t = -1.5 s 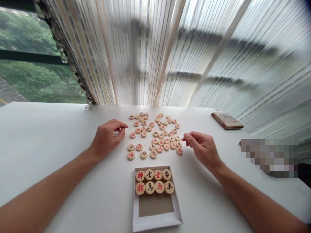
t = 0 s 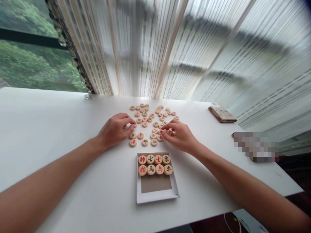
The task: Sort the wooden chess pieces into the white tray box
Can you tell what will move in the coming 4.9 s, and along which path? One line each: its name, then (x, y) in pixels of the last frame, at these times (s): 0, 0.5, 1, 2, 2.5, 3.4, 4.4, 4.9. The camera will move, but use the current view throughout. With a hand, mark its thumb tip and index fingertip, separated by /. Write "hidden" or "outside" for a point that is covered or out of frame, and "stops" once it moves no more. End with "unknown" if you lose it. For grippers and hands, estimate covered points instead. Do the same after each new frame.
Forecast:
wooden chess piece with red 車 character: (161, 131) (161, 132) (163, 133) (157, 132) (151, 132) (149, 138) (153, 134) (152, 133)
left hand: (134, 124)/(135, 125) (134, 125)/(136, 126) (134, 125)/(135, 126) (135, 123)/(137, 124) (153, 136)/(153, 132) (154, 140)/(154, 137) (154, 136)/(154, 135) (153, 136)/(155, 133)
right hand: (162, 132)/(161, 131) (162, 134)/(160, 132) (163, 134)/(165, 134) (157, 133)/(156, 128) (153, 136)/(153, 132) (152, 140)/(153, 136) (152, 139)/(154, 134) (154, 135)/(153, 131)

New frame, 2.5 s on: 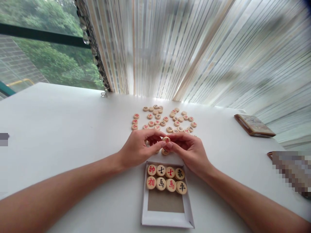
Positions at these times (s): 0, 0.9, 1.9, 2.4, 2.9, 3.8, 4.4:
wooden chess piece with red 車 character: (166, 140) (164, 146) (168, 143) (168, 142) (167, 142) (168, 146) (170, 148)
left hand: (167, 143)/(167, 138) (168, 149)/(168, 144) (168, 145)/(169, 143) (167, 144)/(170, 140) (167, 147)/(170, 138) (168, 151)/(172, 148) (167, 152)/(172, 147)
right hand: (167, 145)/(167, 138) (166, 149)/(166, 144) (167, 148)/(169, 141) (169, 143)/(168, 138) (168, 144)/(166, 137) (165, 151)/(168, 149) (165, 153)/(161, 139)

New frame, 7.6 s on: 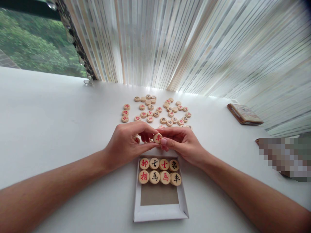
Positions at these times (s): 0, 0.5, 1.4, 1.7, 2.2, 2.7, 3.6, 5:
wooden chess piece with red 車 character: (158, 138) (159, 134) (159, 134) (159, 134) (159, 134) (161, 140) (160, 140) (160, 161)
left hand: (159, 144)/(157, 137) (158, 138)/(158, 132) (160, 141)/(159, 130) (159, 139)/(159, 131) (160, 140)/(161, 133) (160, 145)/(165, 139) (160, 144)/(163, 140) (143, 132)/(154, 131)
right hand: (159, 143)/(155, 133) (161, 137)/(160, 130) (159, 142)/(159, 129) (159, 143)/(159, 129) (161, 136)/(158, 140) (154, 151)/(160, 144) (157, 145)/(161, 146) (158, 172)/(158, 162)

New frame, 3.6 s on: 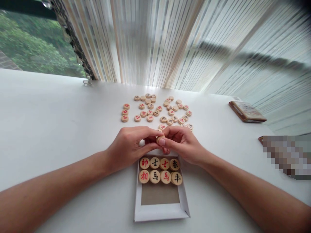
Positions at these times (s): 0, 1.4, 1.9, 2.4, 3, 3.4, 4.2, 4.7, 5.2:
wooden chess piece with red 車 character: (160, 139) (161, 160) (147, 201) (145, 195) (143, 194) stops
left hand: (160, 143)/(163, 139) (143, 131)/(154, 130) (145, 132)/(155, 131) (145, 131)/(155, 132) (145, 132)/(155, 133) (146, 132)/(155, 133) (145, 132)/(155, 133) (141, 128)/(150, 128) (137, 120)/(145, 121)
right hand: (157, 144)/(161, 145) (158, 171)/(158, 161) (147, 208)/(145, 201) (148, 201)/(143, 200) (145, 199)/(140, 197) (145, 200)/(141, 196) (161, 181)/(158, 182) (193, 117)/(189, 118) (181, 116)/(176, 118)

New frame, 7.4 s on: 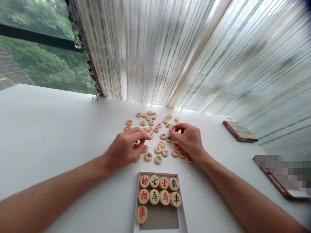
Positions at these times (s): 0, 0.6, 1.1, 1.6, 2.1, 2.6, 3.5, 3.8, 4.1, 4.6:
wooden chess piece with red 車 character: (172, 131) (161, 146) (159, 148) (159, 150) (160, 147) (160, 147) (161, 153) stops
left hand: (143, 140)/(150, 142) (160, 147)/(159, 144) (160, 151)/(159, 149) (161, 153)/(160, 151) (159, 150)/(160, 143) (162, 154)/(163, 144) (161, 157)/(166, 150) (160, 158)/(166, 152) (160, 156)/(164, 147) (161, 157)/(166, 147)
right hand: (171, 130)/(173, 130) (157, 156)/(162, 142) (159, 154)/(159, 146) (159, 152)/(160, 148) (162, 148)/(160, 141) (161, 148)/(157, 143) (158, 158)/(162, 154) (159, 155)/(162, 156) (162, 149)/(161, 152) (158, 160)/(161, 152)

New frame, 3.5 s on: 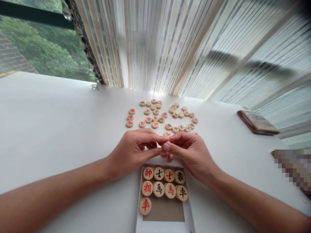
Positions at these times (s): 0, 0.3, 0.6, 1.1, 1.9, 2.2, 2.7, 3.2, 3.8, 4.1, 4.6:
right hand: (162, 150)/(167, 145) (163, 147)/(166, 147) (167, 140)/(166, 144) (162, 152)/(166, 143) (166, 143)/(166, 150) (162, 151)/(163, 146) (161, 155)/(167, 150) (165, 147)/(166, 151) (164, 152)/(161, 145) (162, 153)/(167, 150) (167, 148)/(162, 137)

